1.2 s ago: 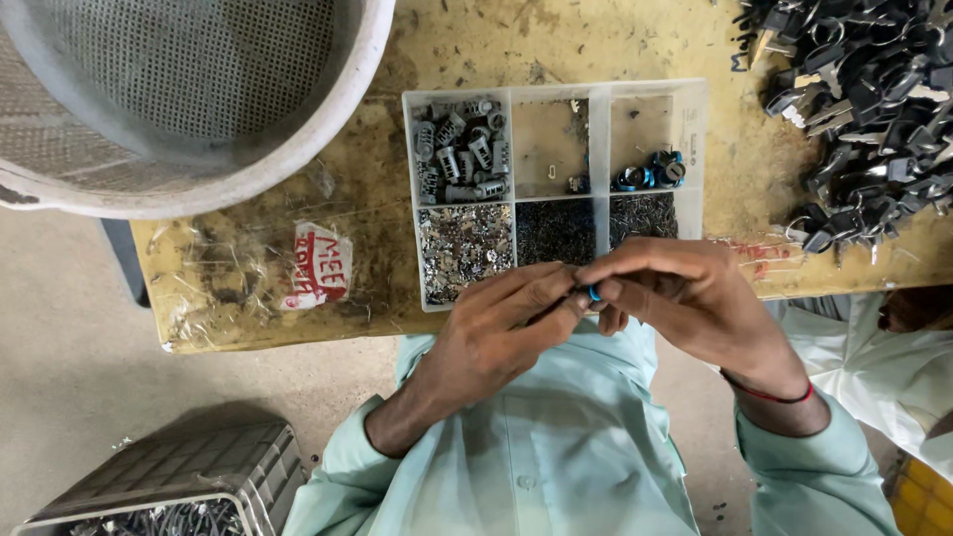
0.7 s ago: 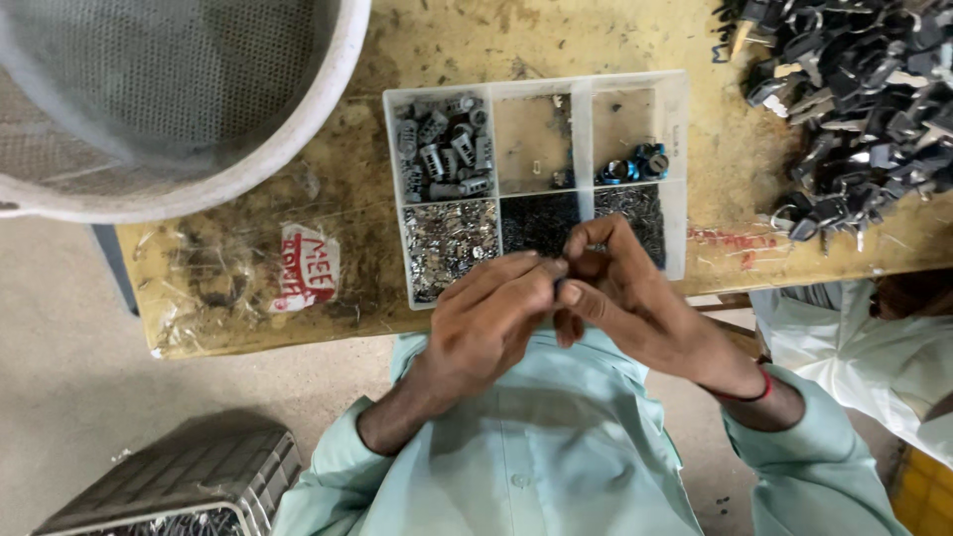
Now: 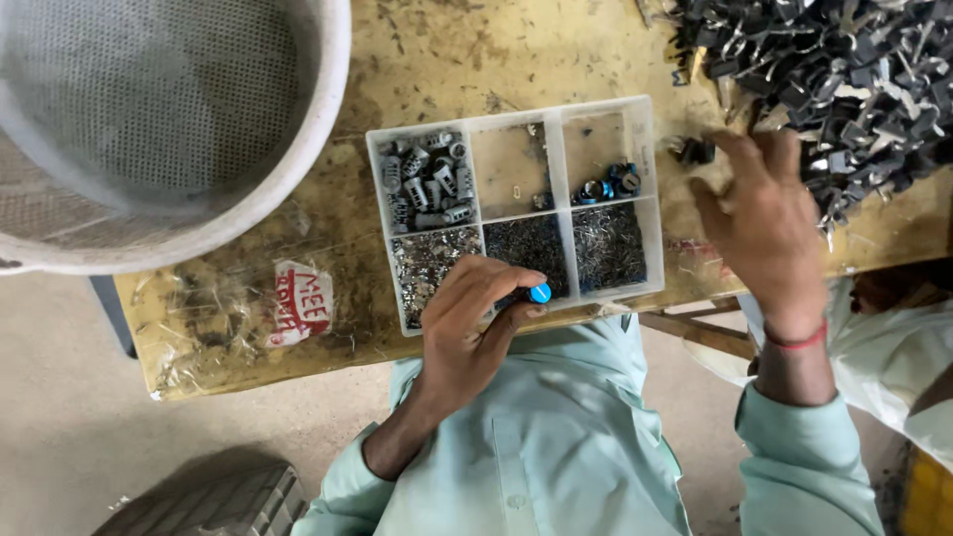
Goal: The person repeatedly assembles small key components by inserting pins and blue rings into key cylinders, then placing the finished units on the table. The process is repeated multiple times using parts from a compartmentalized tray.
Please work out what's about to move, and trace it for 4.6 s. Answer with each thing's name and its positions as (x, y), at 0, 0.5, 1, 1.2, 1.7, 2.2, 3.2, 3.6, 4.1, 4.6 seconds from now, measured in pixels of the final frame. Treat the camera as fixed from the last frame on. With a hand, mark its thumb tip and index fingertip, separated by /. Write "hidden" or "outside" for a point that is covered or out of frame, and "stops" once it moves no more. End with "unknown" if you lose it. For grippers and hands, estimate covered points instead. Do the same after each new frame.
lock cylinder with blue cap: (533, 295) (535, 300) (546, 299) (556, 304) (617, 243) (689, 170) stops
tiny metal plate: hidden hidden hidden hidden hidden hidden (480, 288) (488, 295) (552, 286) (550, 293)
tiny dark spring: hidden hidden hidden hidden hidden hidden hidden (531, 263) (561, 282) (555, 289)
thin metal tool: (612, 310) (612, 310) (579, 300) (586, 314) (606, 310) stops
left hand: (538, 304)/(535, 275) (542, 311)/(538, 283) (541, 317)/(544, 286) (546, 328)/(545, 299) (497, 288)/(483, 268) (458, 303)/(446, 292) (474, 293)/(469, 280) (483, 299)/(479, 284) (544, 294)/(542, 272) (543, 301)/(540, 284)
right hand: (697, 187)/(704, 147) (699, 176)/(710, 158) (602, 305)/(587, 279) (603, 312)/(577, 264) (713, 214)/(731, 164) (536, 274)/(532, 256) (523, 275)/(526, 263) (539, 264)/(538, 250) (573, 282)/(565, 284) (561, 293)/(549, 244)

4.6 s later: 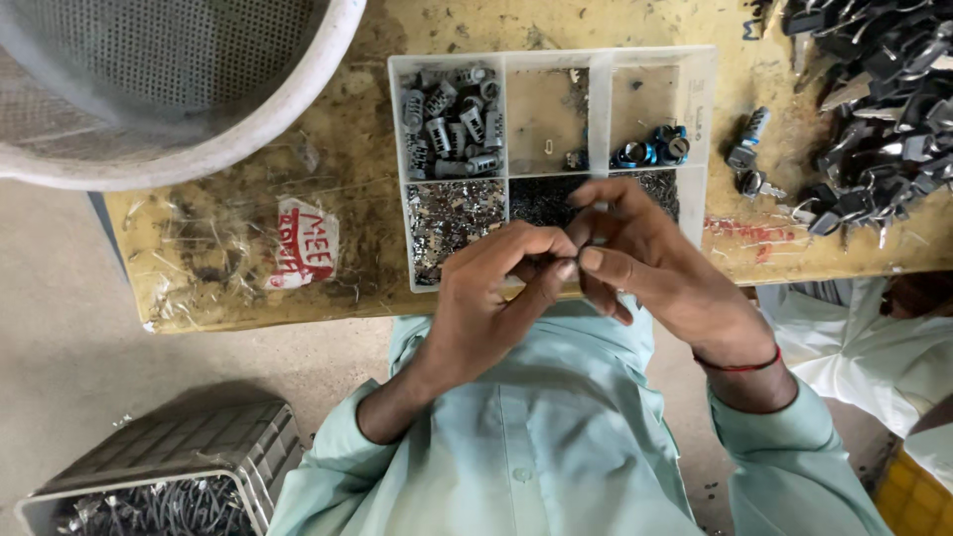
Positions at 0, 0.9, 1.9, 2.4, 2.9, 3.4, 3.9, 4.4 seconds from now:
grey slotted lock cylinder: hidden hidden hidden hidden (486, 123) (567, 265) (563, 280) (561, 281)
tiny metal plate: (573, 261) (586, 265) (577, 275) (558, 278) (546, 263) (552, 273) hidden hidden
left hand: (563, 269)/(563, 250) (574, 274)/(578, 262) (566, 278)/(569, 268) (552, 285)/(555, 276) (536, 267)/(539, 259) (548, 277)/(541, 273) (550, 280)/(535, 280) (555, 293)/(556, 269)
right hand: (585, 261)/(577, 206) (606, 274)/(616, 255) (587, 274)/(599, 257) (574, 287)/(568, 257) (498, 142)/(498, 114) (582, 277)/(575, 237) (606, 284)/(576, 266) (674, 161)/(673, 160)

